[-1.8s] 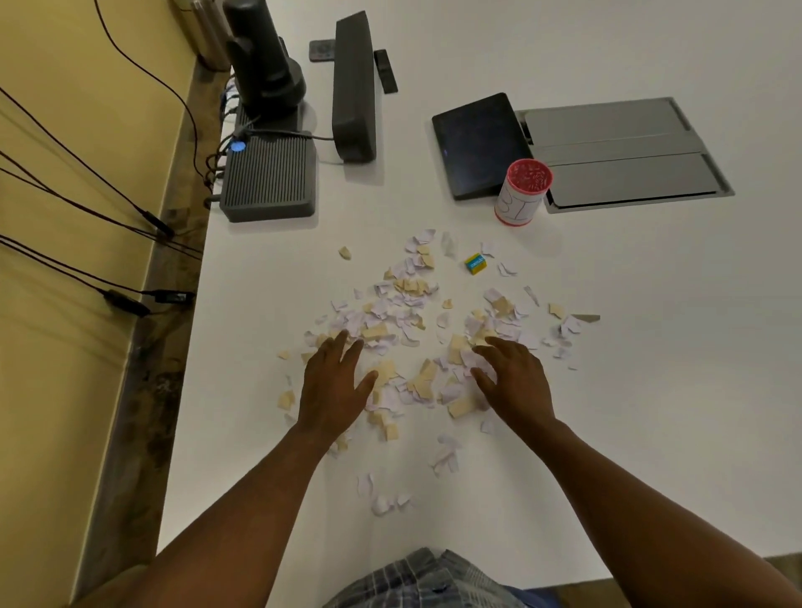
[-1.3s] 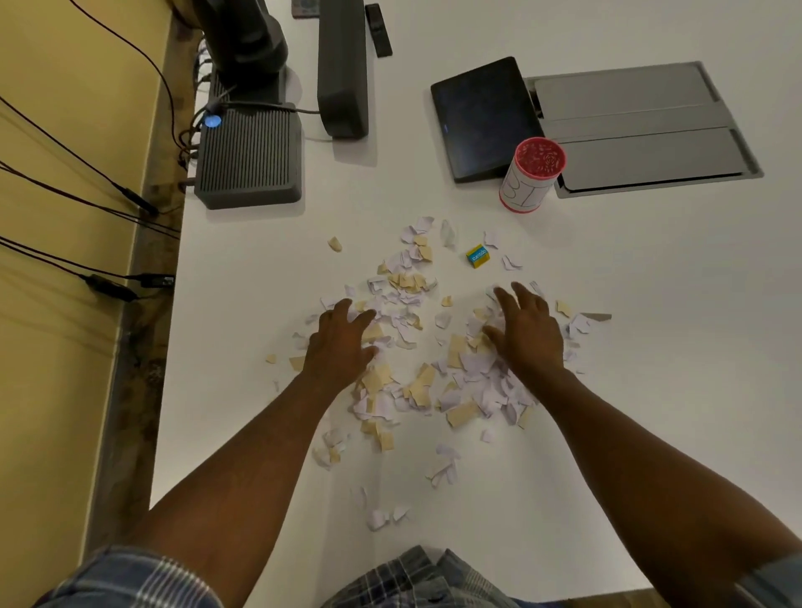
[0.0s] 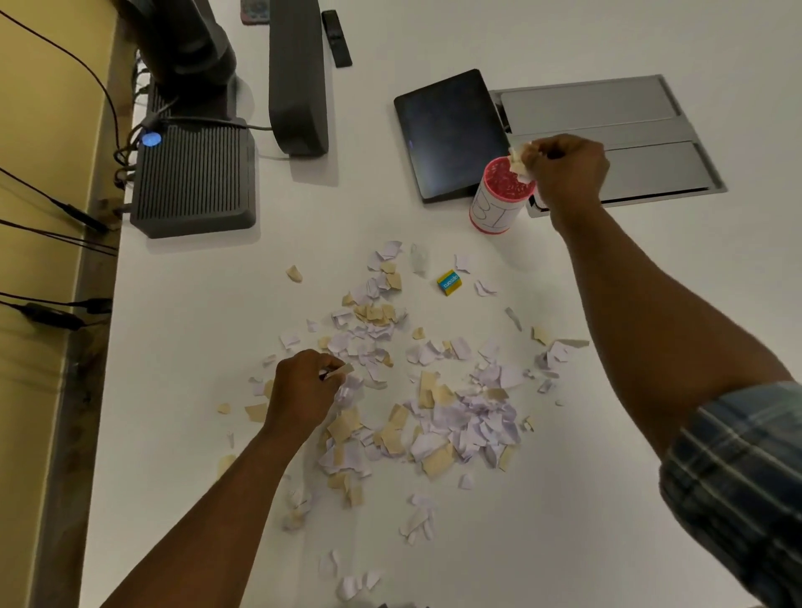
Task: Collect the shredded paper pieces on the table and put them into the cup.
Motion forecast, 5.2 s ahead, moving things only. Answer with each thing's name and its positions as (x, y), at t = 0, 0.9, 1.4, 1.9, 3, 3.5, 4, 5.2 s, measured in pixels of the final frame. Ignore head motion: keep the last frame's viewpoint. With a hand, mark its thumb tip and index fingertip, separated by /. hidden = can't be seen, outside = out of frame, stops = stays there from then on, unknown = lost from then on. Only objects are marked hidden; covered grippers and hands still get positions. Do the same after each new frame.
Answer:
bunch of cream paper scraps: (519, 163) (517, 191) hidden hidden hidden hidden hidden hidden
pinch of paper scraps: (335, 371) (465, 222) hidden hidden hidden hidden hidden hidden
pinch of paper scraps: hidden hidden hidden hidden (389, 294) (381, 311) (388, 307) hidden
left hand: (341, 372)/(340, 368) (474, 220)/(467, 219) (528, 177)/(519, 168) (466, 223)/(464, 205) (379, 308)/(384, 295) (384, 314)/(383, 307) (391, 309)/(389, 303) (527, 183)/(516, 171)
right hand: (525, 146)/(527, 148) (499, 273)/(495, 266) (477, 357)/(473, 350) (470, 352)/(466, 343) (448, 296)/(442, 291) (478, 266)/(479, 259) (505, 186)/(519, 165) (484, 336)/(479, 327)

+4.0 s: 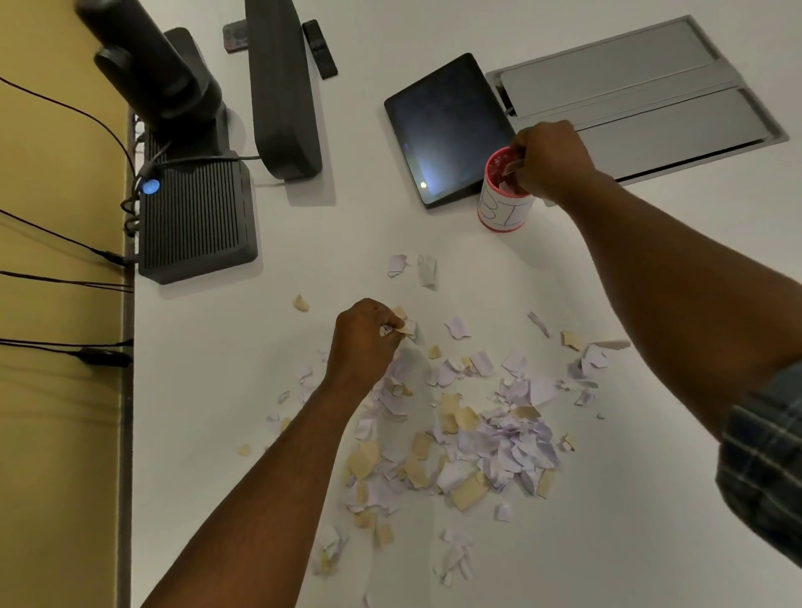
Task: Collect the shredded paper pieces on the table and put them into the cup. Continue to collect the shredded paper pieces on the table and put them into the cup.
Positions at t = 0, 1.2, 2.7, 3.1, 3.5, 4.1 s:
bunch of white paper scraps: hidden hidden (501, 434) (509, 404) (517, 322) (510, 169)
pinch of white paper scraps: hidden hidden hidden (362, 369) (391, 373) (389, 352)
left hand: (399, 331)/(397, 325) (535, 173)/(521, 161) (378, 448)/(385, 437) (370, 375)/(360, 356) (380, 374)/(382, 367) (404, 346)/(393, 343)
right hand: (510, 180)/(524, 153) (504, 351)/(498, 341) (517, 439)/(503, 419) (522, 401)/(514, 391) (533, 308)/(525, 299) (512, 153)/(524, 155)

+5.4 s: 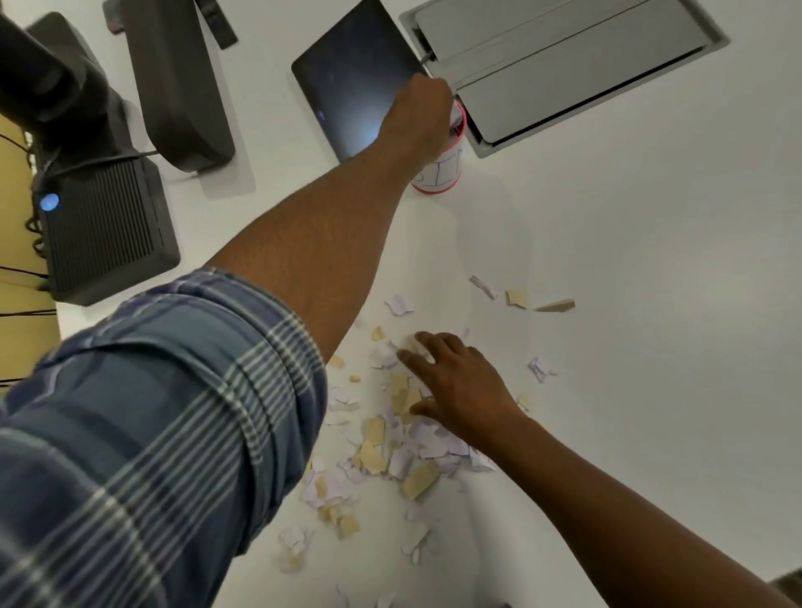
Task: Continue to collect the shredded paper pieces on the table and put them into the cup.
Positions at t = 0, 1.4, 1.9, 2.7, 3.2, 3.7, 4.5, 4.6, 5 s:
bunch of white and tan paper scraps: (411, 355) (427, 131) (418, 130) (426, 138) hidden hidden hidden hidden hidden
pinch of paper scraps: hidden hidden (379, 340) (385, 159) hidden hidden hidden hidden hidden
pinch of white paper scraps: hidden (348, 248) (348, 248) (348, 248) (348, 248) (348, 248) (351, 256) (349, 264) (344, 274)
left hand: (458, 119)/(444, 114) (399, 372)/(388, 335) (370, 345)/(376, 337) (392, 153)/(391, 140) (455, 110)/(442, 111) (371, 143)/(374, 141) (351, 256)/(355, 253) (347, 261)/(352, 256) (332, 312)/(349, 271)
right hand: (411, 409)/(403, 348) (446, 119)/(444, 120) (439, 142)/(440, 115) (447, 137)/(449, 133) (418, 329)/(414, 324) (385, 359)/(384, 313) (387, 349)/(382, 345) (389, 349)/(383, 346) (410, 344)/(395, 345)

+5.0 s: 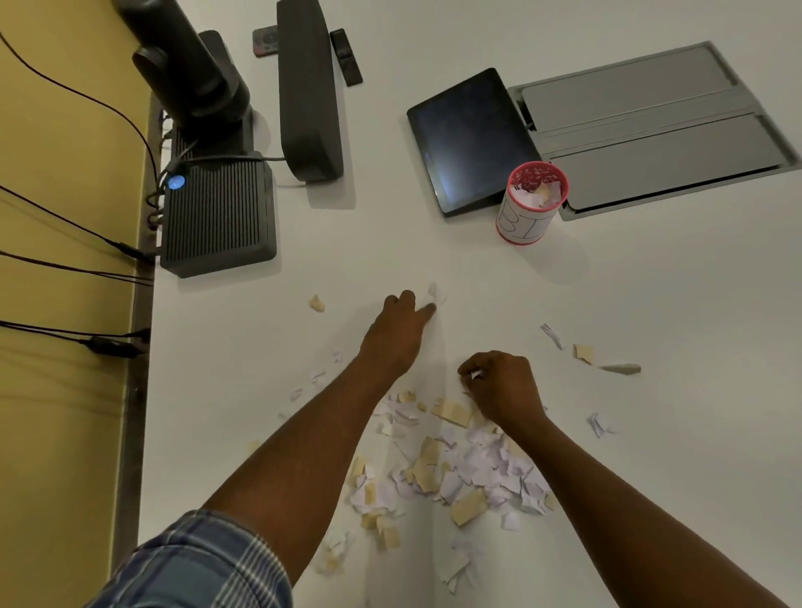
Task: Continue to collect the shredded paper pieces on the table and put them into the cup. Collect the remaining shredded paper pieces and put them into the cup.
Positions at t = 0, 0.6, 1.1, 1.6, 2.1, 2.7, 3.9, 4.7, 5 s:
pinch of white paper scraps: (432, 297) (429, 301) (427, 305) (539, 189) hidden hidden hidden hidden hidden
pinch of paper scraps: (474, 374) (518, 335) (526, 182) hidden hidden hidden hidden hidden hidden
bunch of tan paper scraps: hidden hidden hidden hidden hidden hidden (463, 417) (533, 317) (559, 198)
bunch of white paper scraps: hidden hidden hidden hidden hidden hidden hidden (409, 377) (431, 342)
left hand: (406, 330)/(428, 296) (416, 312)/(420, 313) (434, 311)/(433, 305) (536, 185)/(531, 189) (541, 183)/(534, 186) (507, 260)/(510, 230) (391, 390)/(392, 372) (401, 378)/(403, 370) (440, 337)/(426, 337)
right hand: (476, 374)/(461, 372) (512, 340)/(498, 333) (527, 177)/(539, 173) (587, 217)/(578, 210) (610, 322)/(608, 314) (529, 362)/(546, 333) (481, 422)/(476, 426) (540, 296)/(529, 287) (585, 173)/(563, 166)

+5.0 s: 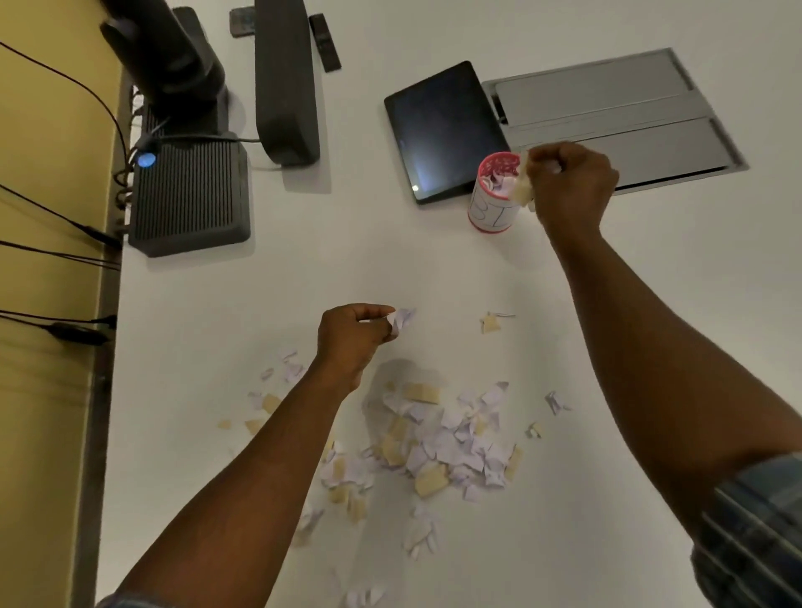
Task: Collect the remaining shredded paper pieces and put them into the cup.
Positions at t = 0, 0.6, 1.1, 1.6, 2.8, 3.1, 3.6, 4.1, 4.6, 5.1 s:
bunch of tan paper scraps: (523, 186) (495, 174) hidden hidden hidden hidden hidden hidden hidden hidden
bunch of white paper scraps: (400, 321) (400, 324) (420, 279) (484, 181) (512, 177) hidden hidden hidden hidden hidden
pinch of paper scraps: hidden hidden hidden hidden hidden hidden hidden (480, 443) (503, 411) (528, 172)
bunch of tan and white paper scraps: hidden hidden hidden hidden hidden hidden hidden (397, 438) (401, 398) (429, 296)
left hand: (409, 316)/(396, 317) (413, 316)/(398, 319) (428, 276)/(416, 277) (482, 180)/(475, 178) (407, 275)/(411, 262) (354, 389)/(348, 359) (410, 457)/(409, 412) (383, 446)/(388, 444) (404, 411)/(400, 406) (431, 296)/(434, 294)
right hand: (546, 162)/(526, 155) (492, 175)/(499, 180) (506, 194)/(512, 169) (510, 231)/(513, 232) (479, 379)/(465, 373) (543, 394)/(530, 372) (471, 457)/(477, 416) (495, 454)/(476, 443) (503, 411)/(499, 405) (537, 174)/(534, 170)

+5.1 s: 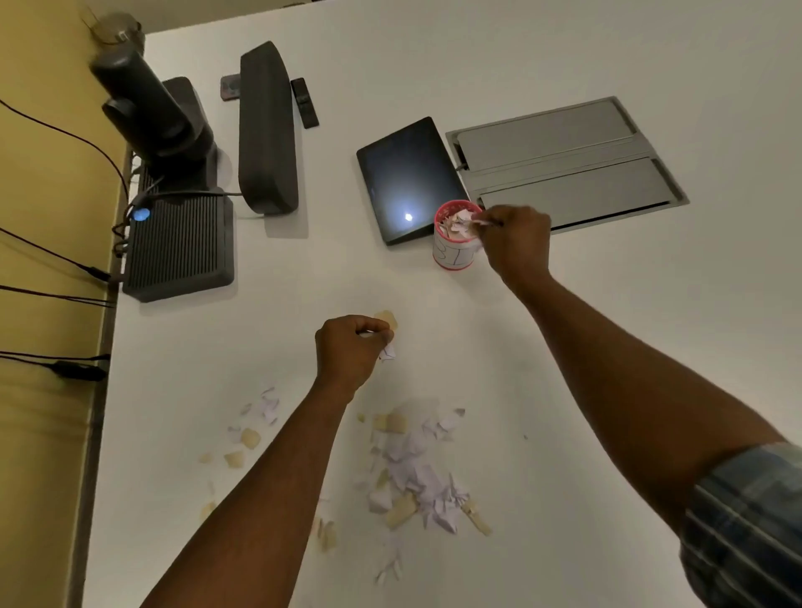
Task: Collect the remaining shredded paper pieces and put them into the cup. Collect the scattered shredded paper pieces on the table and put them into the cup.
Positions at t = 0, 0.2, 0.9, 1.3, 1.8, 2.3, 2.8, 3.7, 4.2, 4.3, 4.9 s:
pinch of paper scraps: (469, 222) (456, 209) hidden hidden hidden hidden hidden hidden hidden hidden hidden
bunch of tan and white paper scraps: (386, 333) (396, 308) (406, 267) (453, 202) (457, 214) (461, 225) stops
clump of white paper scraps: hidden hidden hidden hidden hidden hidden (446, 509) (421, 506) (402, 504) (404, 502) (421, 393)
pinch of tan paper scraps: hidden hidden hidden hidden hidden (398, 509) (398, 509) (398, 509) (397, 520) (399, 523) (367, 410)
left hand: (388, 333)/(389, 332) (398, 307)/(397, 304) (406, 268)/(410, 266) (451, 201)/(448, 197) (466, 231)/(458, 218) (457, 233)/(458, 211) (350, 434)/(351, 412) (378, 586)/(321, 530) (397, 529)/(392, 502) (387, 522)/(391, 522) (371, 417)/(366, 411)
right hand: (476, 223)/(475, 219) (461, 207)/(461, 200) (448, 229)/(455, 220) (491, 220)/(484, 222) (498, 329)/(491, 321) (472, 352)/(467, 343) (475, 453)/(479, 426) (411, 519)/(427, 462) (423, 512)/(415, 495) (432, 509)/(424, 503) (440, 399)/(437, 396)

